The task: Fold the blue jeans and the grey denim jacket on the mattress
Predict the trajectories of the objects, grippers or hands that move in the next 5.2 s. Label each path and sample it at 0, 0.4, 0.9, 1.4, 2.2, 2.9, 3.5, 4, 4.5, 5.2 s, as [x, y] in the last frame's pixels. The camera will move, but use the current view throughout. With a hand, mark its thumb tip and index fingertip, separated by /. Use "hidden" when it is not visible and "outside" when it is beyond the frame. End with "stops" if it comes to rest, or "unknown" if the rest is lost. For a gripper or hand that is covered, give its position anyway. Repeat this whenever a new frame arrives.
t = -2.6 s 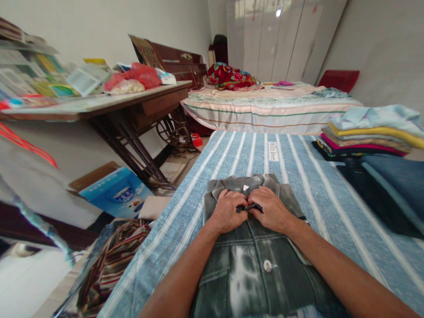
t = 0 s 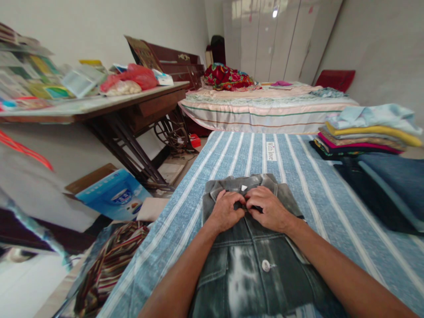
grey denim jacket: [256, 248] [256, 248] [256, 247] [257, 247] [254, 239] stops
left hand: [242, 211]/[245, 208] [240, 212]/[245, 207] [235, 213]/[240, 211] [237, 204]/[239, 210] [240, 210]/[242, 207] [239, 211]/[242, 207] [274, 274]/[258, 232] [269, 275]/[255, 233] [261, 271]/[253, 232] [261, 273]/[255, 234]
right hand: [251, 209]/[248, 211] [248, 210]/[246, 213] [248, 210]/[246, 213] [248, 210]/[246, 214] [248, 208]/[244, 204] [280, 195]/[274, 185] [280, 198]/[273, 190] [279, 194]/[274, 185] [279, 185]/[274, 184] [269, 184]/[270, 181]

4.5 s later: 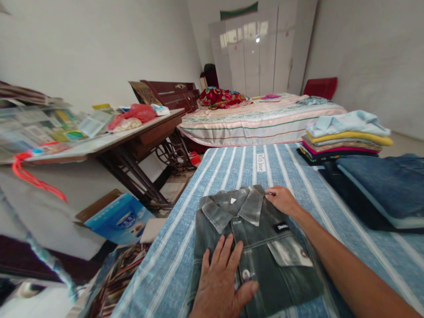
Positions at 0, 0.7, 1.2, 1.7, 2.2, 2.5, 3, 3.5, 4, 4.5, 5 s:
right hand: [268, 196]/[264, 196] [260, 196]/[262, 192] [261, 196]/[264, 192] [263, 195]/[264, 196] [274, 202]/[274, 200] [273, 207]/[276, 214] [272, 211]/[280, 219] stops

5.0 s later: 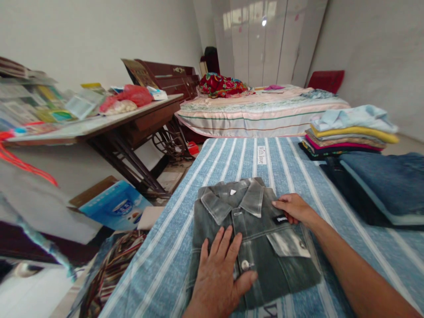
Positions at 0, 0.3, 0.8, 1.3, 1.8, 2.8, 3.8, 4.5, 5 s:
left hand: [248, 272]/[241, 235] [248, 272]/[241, 236] [243, 273]/[241, 241] [241, 270]/[249, 266] [248, 270]/[252, 267] [242, 277]/[252, 263] [241, 273]/[252, 265] [241, 277]/[250, 259] [239, 276]/[249, 260]

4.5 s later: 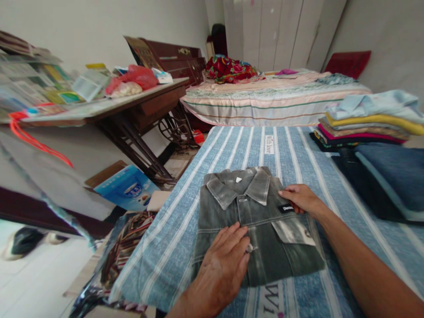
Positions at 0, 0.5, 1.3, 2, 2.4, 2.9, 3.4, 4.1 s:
left hand: [244, 257]/[253, 242] [242, 256]/[251, 242] [243, 253]/[249, 229] [257, 234]/[253, 219] [253, 235]/[250, 217] [252, 236]/[248, 216] [248, 231]/[244, 212] [201, 212]/[198, 213]

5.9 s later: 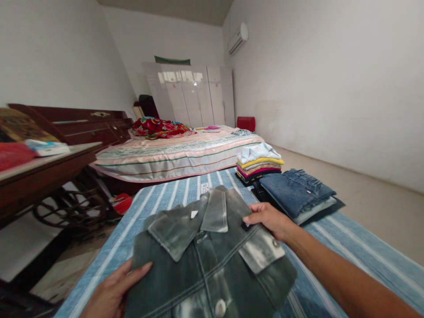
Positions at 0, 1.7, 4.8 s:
grey denim jacket: [209, 269] [303, 186] hidden
left hand: [156, 264]/[156, 251] [272, 188]/[275, 194] outside
right hand: [244, 224]/[244, 220] [313, 162]/[320, 162] outside/[132, 313]

